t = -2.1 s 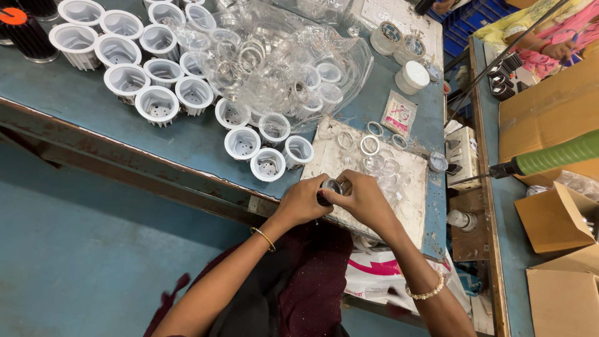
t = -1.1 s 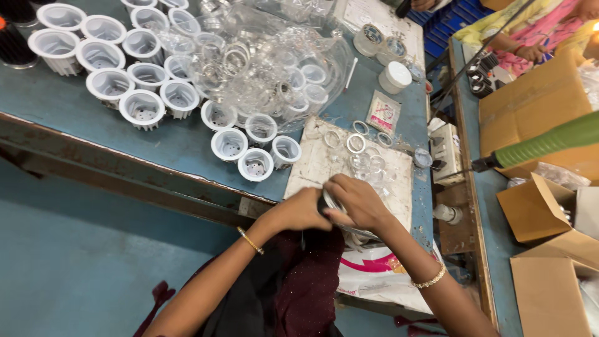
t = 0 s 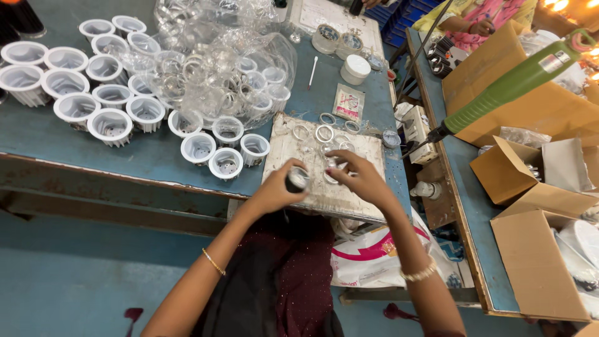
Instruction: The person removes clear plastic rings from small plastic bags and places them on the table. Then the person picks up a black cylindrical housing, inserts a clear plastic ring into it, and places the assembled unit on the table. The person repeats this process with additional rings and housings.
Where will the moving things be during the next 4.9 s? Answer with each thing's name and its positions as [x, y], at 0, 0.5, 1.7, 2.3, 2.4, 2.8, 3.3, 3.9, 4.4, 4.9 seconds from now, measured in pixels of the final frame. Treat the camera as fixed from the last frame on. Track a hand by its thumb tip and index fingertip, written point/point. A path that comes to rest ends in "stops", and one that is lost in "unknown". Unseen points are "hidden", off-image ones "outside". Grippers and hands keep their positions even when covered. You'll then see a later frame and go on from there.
black cylindrical housing: [296, 181] [284, 175] [284, 173] [290, 176] [291, 177] [300, 178] [300, 179] [301, 183] [334, 219] [330, 209]
silvery retaining ring: [331, 176] [334, 171] [310, 181] [316, 181] [321, 174] [307, 170] [304, 171] [322, 192] [341, 213] [337, 205]
left hand: [309, 198]/[305, 171] [297, 185]/[289, 170] [297, 184]/[291, 167] [298, 187]/[293, 169] [298, 188]/[294, 170] [305, 190]/[300, 172] [305, 192]/[299, 170] [309, 194]/[303, 178] [334, 238]/[325, 224] [335, 236]/[328, 228]
right hand: [326, 176]/[325, 157] [325, 174]/[331, 160] [313, 139]/[316, 127] [310, 189]/[311, 168] [315, 183]/[317, 162] [309, 183]/[314, 171] [304, 189]/[300, 160] [297, 175]/[306, 166] [342, 209]/[335, 199] [357, 194]/[334, 186]

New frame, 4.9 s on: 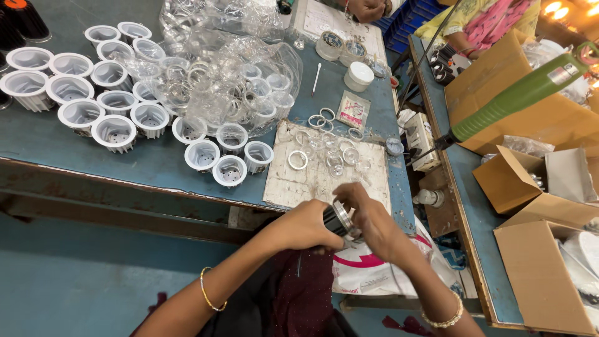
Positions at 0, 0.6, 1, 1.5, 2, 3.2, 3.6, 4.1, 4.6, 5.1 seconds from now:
black cylindrical housing: [335, 220] [336, 221] [336, 231] [326, 244] [332, 227] [325, 236] [333, 251] [322, 266] [322, 235] [323, 239]
silvery retaining ring: [343, 217] [341, 218] [344, 225] [347, 234] [339, 224] [331, 234] [336, 243] [346, 258] [328, 233] [335, 241]
left hand: [340, 248]/[333, 239] [333, 246]/[326, 232] [334, 253]/[323, 238] [340, 259]/[337, 260] [334, 252]/[325, 241] [320, 253]/[311, 238] [332, 274]/[328, 265] [339, 280]/[336, 283] [327, 257]/[318, 254] [323, 254]/[312, 240]
right hand: [363, 207]/[340, 197] [352, 197]/[331, 205] [344, 212]/[338, 213] [351, 235]/[341, 218] [345, 209]/[332, 207] [325, 207]/[318, 227] [340, 236]/[337, 232] [348, 270]/[337, 236] [337, 212]/[321, 220] [319, 210]/[317, 224]

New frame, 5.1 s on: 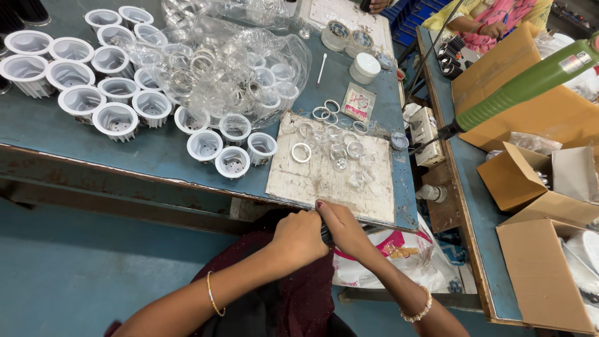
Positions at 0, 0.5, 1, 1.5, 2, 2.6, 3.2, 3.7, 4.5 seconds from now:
black cylindrical housing: [326, 233] [326, 254] [336, 235] [326, 231] [318, 271] [271, 236] outside outside outside
silvery retaining ring: [339, 236] [347, 245] [342, 233] [329, 231] [304, 230] [280, 230] outside outside hidden
left hand: [325, 248]/[315, 234] [342, 265]/[340, 267] [338, 261]/[336, 243] [335, 259]/[339, 235] [323, 296]/[325, 294] [281, 252]/[268, 230] outside outside outside
right hand: [323, 205]/[320, 217] [349, 244]/[339, 227] [363, 218]/[344, 213] [351, 257]/[334, 227] [328, 284]/[322, 252] [297, 226]/[283, 218] [313, 180]/[309, 183] [313, 180]/[309, 183] [311, 174]/[308, 179]

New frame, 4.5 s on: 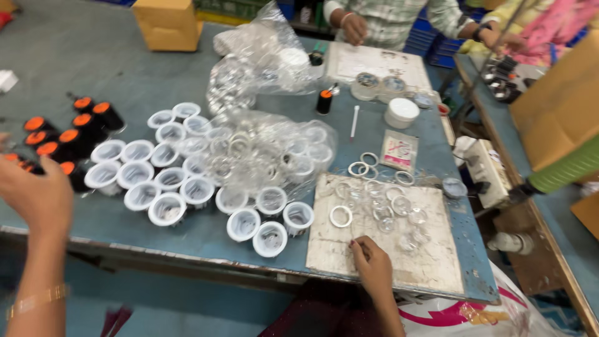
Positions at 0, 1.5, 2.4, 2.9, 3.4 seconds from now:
black cylindrical housing: [324, 102] [400, 86] [362, 265] [367, 269] [366, 268]
clear plastic lens: [407, 243] [407, 243] [410, 249] [391, 263] [377, 267]
left hand: [63, 175]/[15, 146] [383, 93]/[373, 77] [374, 278]/[366, 251] stops
right hand: [353, 243]/[351, 248] [379, 242]/[375, 246] [402, 249]/[413, 230] [397, 282]/[399, 255] [379, 288]/[381, 256]

